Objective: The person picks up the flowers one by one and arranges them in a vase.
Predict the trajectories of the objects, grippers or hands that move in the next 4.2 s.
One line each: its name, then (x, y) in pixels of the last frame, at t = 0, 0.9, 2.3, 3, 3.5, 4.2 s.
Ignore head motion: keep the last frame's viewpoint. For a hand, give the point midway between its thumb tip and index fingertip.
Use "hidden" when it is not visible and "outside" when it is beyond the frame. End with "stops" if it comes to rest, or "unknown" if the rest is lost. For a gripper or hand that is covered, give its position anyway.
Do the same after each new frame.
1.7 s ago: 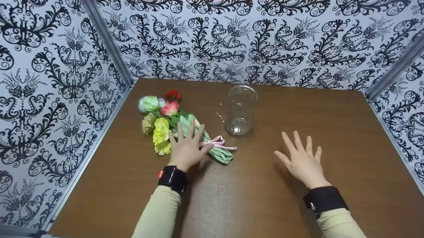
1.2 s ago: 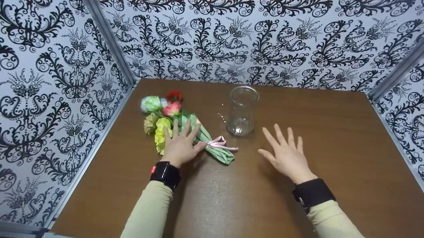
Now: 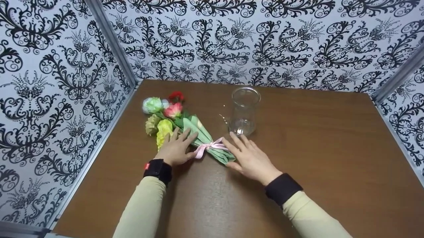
left hand: (199, 145) (202, 144) (194, 156) (193, 145) (195, 142) (198, 139)
right hand: (226, 154) (217, 165) (226, 155) (231, 152) (226, 155) (227, 154)

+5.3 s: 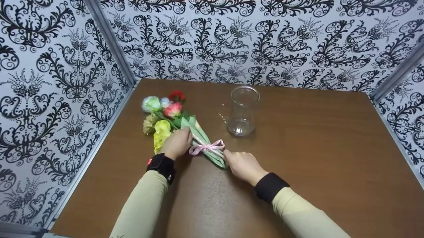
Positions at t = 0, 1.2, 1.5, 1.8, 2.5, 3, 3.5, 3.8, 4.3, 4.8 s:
left hand: (191, 137) (178, 135) (173, 135) (171, 134) (161, 133) (152, 130) (145, 132) (144, 133) (136, 136) (129, 138)
right hand: (228, 160) (239, 161) (241, 161) (241, 160) (246, 160) (250, 159) (253, 159) (255, 158) (259, 157) (260, 156)

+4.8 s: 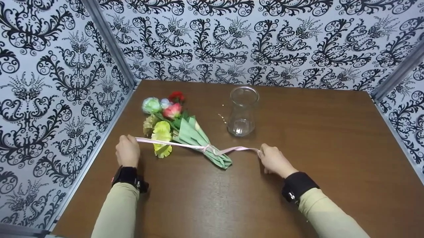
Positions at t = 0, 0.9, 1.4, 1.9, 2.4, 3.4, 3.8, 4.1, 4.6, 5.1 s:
left hand: (129, 140) (127, 143) (129, 143) (135, 136) (147, 125) (189, 138) (199, 149) (201, 152) stops
right hand: (260, 157) (273, 151) (274, 151) (271, 150) (270, 147) (265, 137) (252, 136) (239, 138) (220, 147) (213, 152)

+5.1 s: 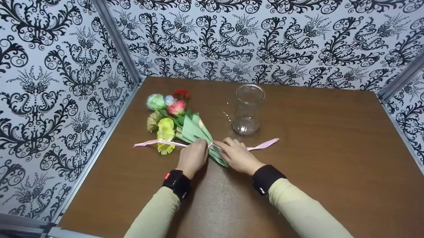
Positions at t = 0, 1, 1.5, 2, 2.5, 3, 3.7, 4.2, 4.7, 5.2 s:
right hand: (217, 150) (222, 155) (225, 157) (215, 148) (218, 156) (220, 147) (217, 149) (219, 150) (227, 144) (229, 144)

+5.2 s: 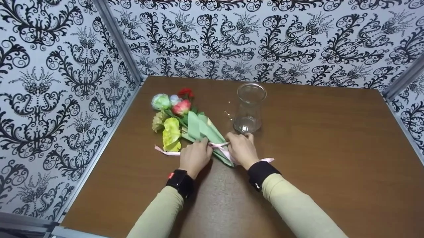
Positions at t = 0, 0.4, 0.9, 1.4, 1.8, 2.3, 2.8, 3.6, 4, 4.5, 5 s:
pink ribbon: (219, 146) (222, 147) (220, 148) (220, 152) (247, 152) (252, 148) (254, 148) (258, 150) (254, 146) stops
green and yellow wrapping paper: (207, 135) (207, 135) (207, 135) (207, 135) (207, 135) (207, 135) (207, 135) (207, 135) (210, 153) (209, 152) (206, 146)
left hand: (208, 149) (210, 150) (199, 148) (188, 146) (178, 146) (166, 146) (156, 148) (181, 151) (200, 175) (197, 171) (196, 164)
right hand: (230, 144) (234, 145) (244, 143) (257, 143) (267, 144) (279, 144) (291, 145) (288, 141) (281, 139) (271, 143) (271, 144)

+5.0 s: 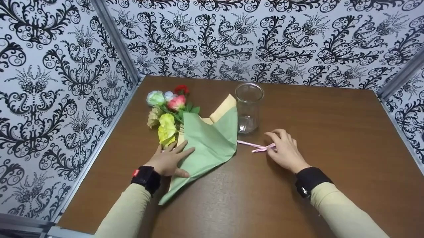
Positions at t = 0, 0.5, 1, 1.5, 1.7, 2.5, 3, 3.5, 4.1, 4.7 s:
green and yellow wrapping paper: (204, 144) (203, 140) (201, 135) (200, 136) (200, 136) (204, 139) (209, 145) (210, 144) (204, 137) (201, 143)
bunch of artificial flowers: (170, 113) (169, 111) (167, 109) (167, 109) (167, 109) (167, 109) (167, 109) (167, 109) (158, 106) (155, 105)
left hand: (194, 163) (191, 159) (182, 150) (179, 145) (181, 145) (202, 163) (202, 174) (196, 169) (185, 163) (189, 170)
right hand: (269, 143) (270, 144) (269, 145) (269, 145) (268, 145) (259, 144) (253, 141) (252, 137) (246, 153) (244, 158)

